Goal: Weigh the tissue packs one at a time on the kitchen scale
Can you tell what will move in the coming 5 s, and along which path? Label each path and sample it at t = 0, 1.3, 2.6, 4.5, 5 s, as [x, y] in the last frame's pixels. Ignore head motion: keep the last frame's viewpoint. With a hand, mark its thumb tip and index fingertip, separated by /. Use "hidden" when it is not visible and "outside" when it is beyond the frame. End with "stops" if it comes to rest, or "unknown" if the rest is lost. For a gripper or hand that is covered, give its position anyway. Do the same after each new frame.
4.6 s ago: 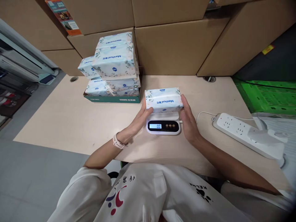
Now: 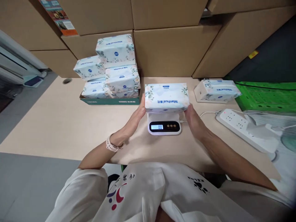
floral Manhua tissue pack: [166, 97] [237, 69] stops
left hand: [144, 106]/[149, 92] [132, 109]/[135, 96] [135, 111]/[138, 99] [200, 61]/[202, 54] unknown
right hand: [191, 102]/[175, 93] [204, 116]/[210, 94] [187, 115]/[185, 100] [263, 43]/[264, 32] [137, 62]/[128, 72]

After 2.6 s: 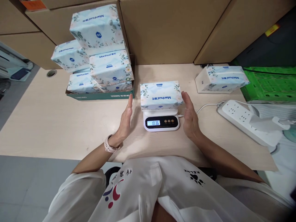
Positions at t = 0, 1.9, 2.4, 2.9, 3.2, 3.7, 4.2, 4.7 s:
floral Manhua tissue pack: [111, 69] [111, 69] [112, 71] [162, 90] stops
left hand: [127, 107]/[131, 94] [207, 39]/[210, 28] unknown
right hand: [186, 110]/[185, 92] outside [123, 45]/[117, 61] [188, 89]/[171, 84] [194, 101]/[192, 87] [197, 117]/[198, 97] stops

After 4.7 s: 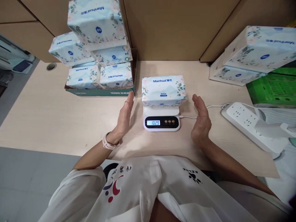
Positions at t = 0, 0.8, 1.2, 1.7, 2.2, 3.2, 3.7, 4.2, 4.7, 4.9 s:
floral Manhua tissue pack: [164, 91] [164, 91] [164, 91] [188, 64] [195, 63] [208, 65] stops
floral Manhua tissue pack: [96, 20] [96, 20] [96, 20] [96, 20] [96, 20] [96, 20] [96, 20] [122, 29] [162, 95] [163, 95]
left hand: [126, 100]/[133, 89] [127, 101]/[135, 90] [129, 94]/[138, 86] unknown
right hand: [201, 120]/[199, 98] [196, 119]/[195, 98] [192, 109]/[195, 87] [198, 60]/[202, 53] [193, 68]/[193, 60] [194, 66]/[196, 60] [130, 3]/[128, 28] [155, 4]/[134, 24] [190, 96]/[172, 85] [190, 103]/[183, 88]

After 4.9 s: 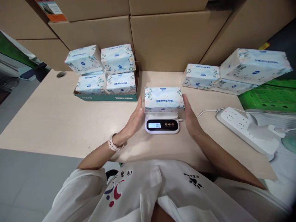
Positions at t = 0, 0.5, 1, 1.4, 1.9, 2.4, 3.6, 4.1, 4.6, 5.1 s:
floral Manhua tissue pack: [164, 100] [165, 99] [165, 99] [165, 99] [165, 99] [165, 99] [209, 59] [212, 61] stops
floral Manhua tissue pack: [118, 59] [118, 59] [118, 59] [118, 59] [118, 59] [118, 59] [118, 59] [118, 59] [125, 58] [163, 99]
left hand: [141, 107]/[142, 94] [131, 108]/[134, 96] [130, 107]/[135, 96] [130, 107]/[135, 96] [129, 107]/[135, 96] [132, 110]/[137, 97] [195, 55]/[202, 56] [81, 49]/[90, 48] [98, 56]/[116, 53] [144, 103]/[153, 92]
right hand: [187, 107]/[181, 94] [196, 116]/[194, 97] [200, 117]/[199, 96] [201, 117]/[199, 96] [202, 118]/[199, 98] [189, 118]/[188, 98] [206, 70]/[231, 50] [154, 49]/[151, 51] [144, 39]/[132, 50] [192, 96]/[175, 90]

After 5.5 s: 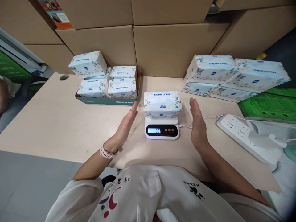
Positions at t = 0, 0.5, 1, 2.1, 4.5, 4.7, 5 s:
floral Manhua tissue pack: [122, 88] [122, 88] [122, 88] [122, 88] [122, 89] [121, 81] [141, 73]
left hand: [129, 109]/[138, 100] [129, 109]/[137, 101] [128, 108]/[137, 101] [128, 108]/[138, 101] [111, 85]/[113, 93] [109, 83]/[116, 85] [121, 90]/[131, 82]
right hand: [196, 115]/[194, 99] [201, 121]/[195, 103] [202, 122]/[193, 103] [200, 121]/[191, 104] [125, 78]/[129, 78] [124, 71]/[127, 67] [156, 70]/[155, 53]

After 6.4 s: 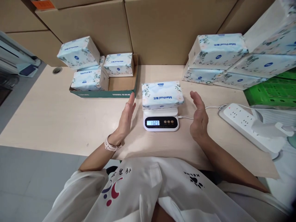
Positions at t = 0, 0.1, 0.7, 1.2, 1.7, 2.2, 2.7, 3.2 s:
floral Manhua tissue pack: [162, 96] [162, 96] [162, 96] [162, 96] [162, 96] [162, 96] [197, 60] [229, 22]
left hand: [127, 101]/[135, 91] [127, 101]/[135, 91] [127, 101]/[135, 92] [127, 102]/[136, 92] [129, 103]/[137, 94] [131, 104]/[137, 94] [168, 76]/[167, 55] [201, 29]/[194, 27]
right hand: [197, 111]/[194, 93] [197, 111]/[193, 93] [197, 113]/[193, 93] [192, 113]/[188, 93] [189, 113]/[184, 94] [186, 111]/[181, 93] [203, 85]/[208, 68] [229, 38]/outside

